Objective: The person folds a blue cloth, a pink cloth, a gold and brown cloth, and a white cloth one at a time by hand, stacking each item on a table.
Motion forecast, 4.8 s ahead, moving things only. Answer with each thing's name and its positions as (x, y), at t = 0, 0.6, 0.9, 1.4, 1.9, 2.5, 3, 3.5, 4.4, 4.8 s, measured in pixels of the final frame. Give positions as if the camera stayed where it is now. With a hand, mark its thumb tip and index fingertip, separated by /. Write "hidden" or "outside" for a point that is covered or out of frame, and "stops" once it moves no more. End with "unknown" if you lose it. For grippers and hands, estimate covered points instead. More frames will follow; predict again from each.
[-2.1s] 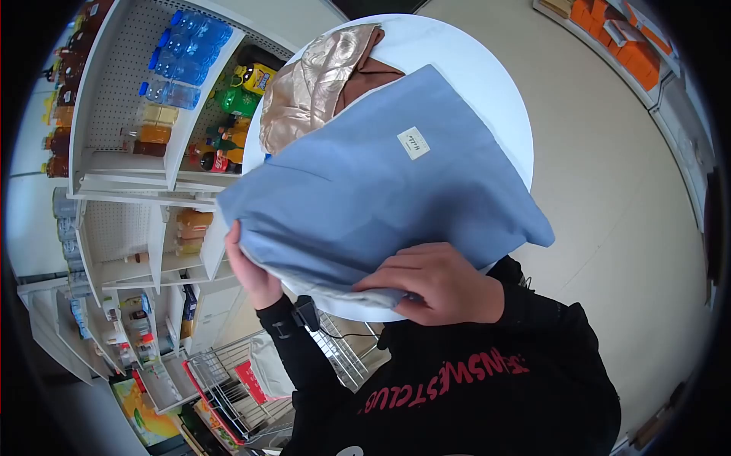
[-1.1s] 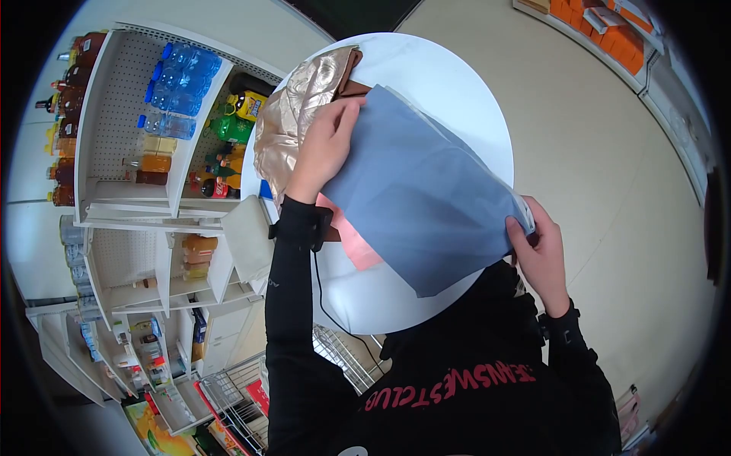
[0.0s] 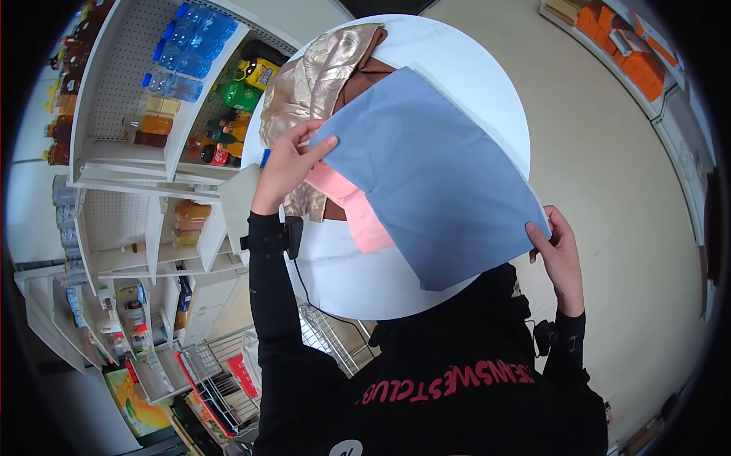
blue cloth: (425, 182) (421, 174) (416, 172) (398, 204) (399, 201) (404, 205) (398, 217) (386, 269) (378, 192) (369, 186)
left hand: (334, 137)/(330, 131) (339, 152)/(337, 136) (402, 276)/(411, 264) (348, 307)/(357, 304) (371, 295)/(351, 263) (387, 310)/(382, 282) (349, 293)/(344, 279) (343, 346)/(342, 339) (326, 200)/(316, 182) (389, 247)/(370, 198)
right hand: (528, 223)/(527, 220) (512, 235)/(519, 198) (524, 246)/(500, 214) (491, 293)/(464, 286) (487, 292)/(458, 288) (508, 282)/(479, 274) (483, 277)/(484, 271) (472, 334)/(479, 317) (421, 141)/(418, 107) (412, 241)/(379, 204)

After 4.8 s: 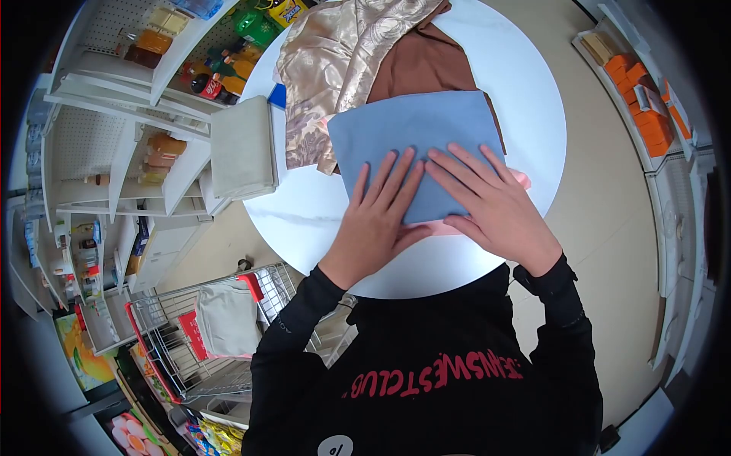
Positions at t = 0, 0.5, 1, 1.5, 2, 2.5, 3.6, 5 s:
blue cloth: (417, 148) (418, 164) (420, 175) (423, 213) (405, 376) (363, 147) (408, 233) (405, 187)
left hand: (415, 221)/(415, 161) (360, 224)/(382, 190) (356, 250)/(376, 231) (338, 218)/(357, 197) (333, 389)/(351, 377) (308, 218)/(295, 208) (348, 265)/(368, 254) (358, 166)/(355, 150)
right hand: (450, 219)/(429, 171) (489, 204)/(465, 187) (457, 236)/(433, 218) (428, 260)/(409, 251) (457, 389)/(451, 374) (588, 124)/(577, 95) (474, 259)/(447, 262) (459, 172)/(455, 140)

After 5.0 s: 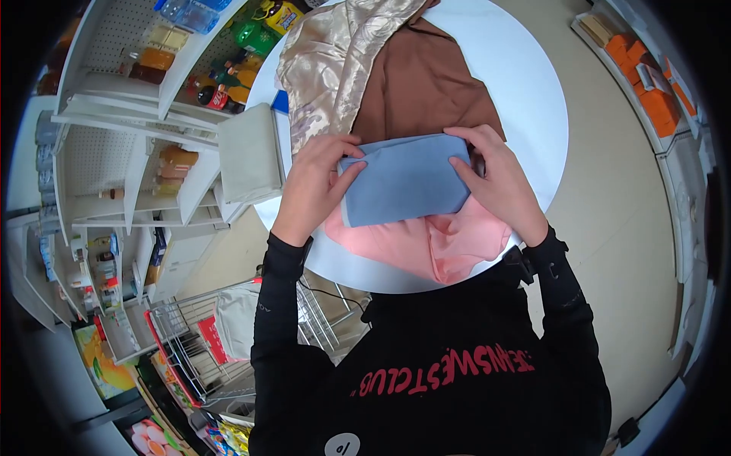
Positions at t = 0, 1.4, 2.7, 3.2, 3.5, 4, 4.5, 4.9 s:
blue cloth: (405, 180) (401, 189) (419, 139) (420, 142) (413, 148) (376, 169) (395, 167) (226, 136)
left hand: (358, 163)/(355, 148) (369, 204)/(361, 171) (368, 168)/(357, 162) (384, 158)/(367, 139) (384, 159)/(381, 139) (349, 178)/(348, 154) (366, 176)/(363, 152) (218, 155)/(217, 147)
right hand: (459, 162)/(452, 130) (448, 184)/(435, 142) (482, 174)/(474, 162) (476, 156)/(475, 101) (478, 154)/(476, 95) (449, 154)/(442, 95) (458, 145)/(452, 105) (479, 134)/(465, 104)

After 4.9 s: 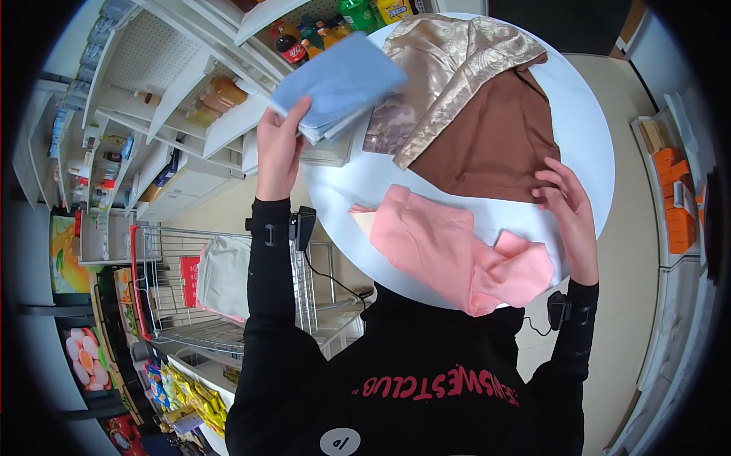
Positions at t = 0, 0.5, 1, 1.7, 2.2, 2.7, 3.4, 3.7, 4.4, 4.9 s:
blue cloth: (338, 84) (323, 105) (337, 103) stops
pink cloth with cream reverse: (455, 251) (455, 251) (455, 251) (512, 209) (521, 169) (499, 162) (517, 287) (503, 284) (522, 82) (524, 91)
left hand: (313, 98)/(310, 91) (298, 136)/(274, 121) (362, 162)/(364, 125) (379, 205)/(373, 181) (418, 165)/(418, 139) (419, 162)/(425, 129) (416, 297)/(447, 297) (422, 277)/(447, 267) (292, 13)/outside (153, 57)/(108, 56)
right hand: (550, 190)/(546, 161) (556, 194)/(549, 172) (549, 236)/(544, 202) (595, 237)/(586, 216) (628, 203)/(621, 179) (594, 193)/(588, 153) (604, 344)/(603, 347) (586, 358)/(591, 345) unknown

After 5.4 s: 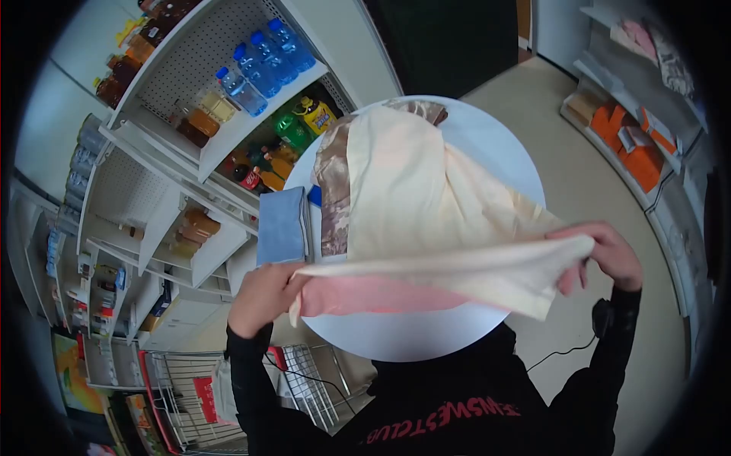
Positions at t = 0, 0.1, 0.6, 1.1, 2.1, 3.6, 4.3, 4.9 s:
pink cloth with cream reverse: (428, 228) (397, 205) (153, 150) (428, 257) (63, 386) (343, 187) (412, 307) (422, 279)
left hand: (304, 280)/(307, 276) (283, 209)/(294, 207) (82, 305)/(57, 280) (277, 367)/(278, 349) (88, 392)/(55, 353) (168, 305)/(174, 288) (286, 407)/(288, 406) (309, 292)/(306, 281)
right hand: (574, 252)/(552, 245) (557, 153)/(535, 145) unknown

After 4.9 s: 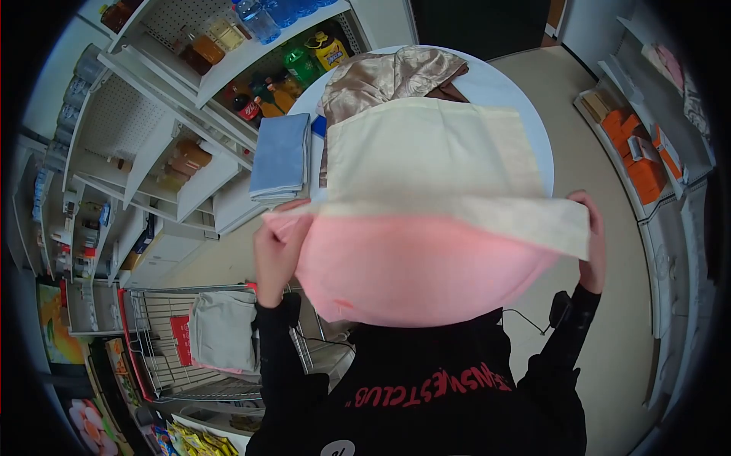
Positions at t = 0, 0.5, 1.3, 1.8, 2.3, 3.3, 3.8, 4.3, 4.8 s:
pink cloth with cream reverse: (432, 217) (433, 193) (437, 187) (439, 184) (435, 177) (426, 181) stops
left hand: (306, 218)/(303, 206) (303, 142)/(297, 145) (330, 124)/(319, 116) (350, 124)/(343, 118) (325, 106)/(320, 90) (334, 211)/(322, 197) (329, 210)/(320, 199) (338, 199)/(333, 194) (372, 263)/(368, 223)
right hand: (571, 214)/(570, 209) (556, 121)/(550, 124) (521, 114)/(520, 106) (513, 114)/(513, 107) (518, 93)/(520, 72) (537, 181)/(542, 160) (537, 186)/(539, 166) (536, 173)/(531, 156) (499, 256)/(490, 224)

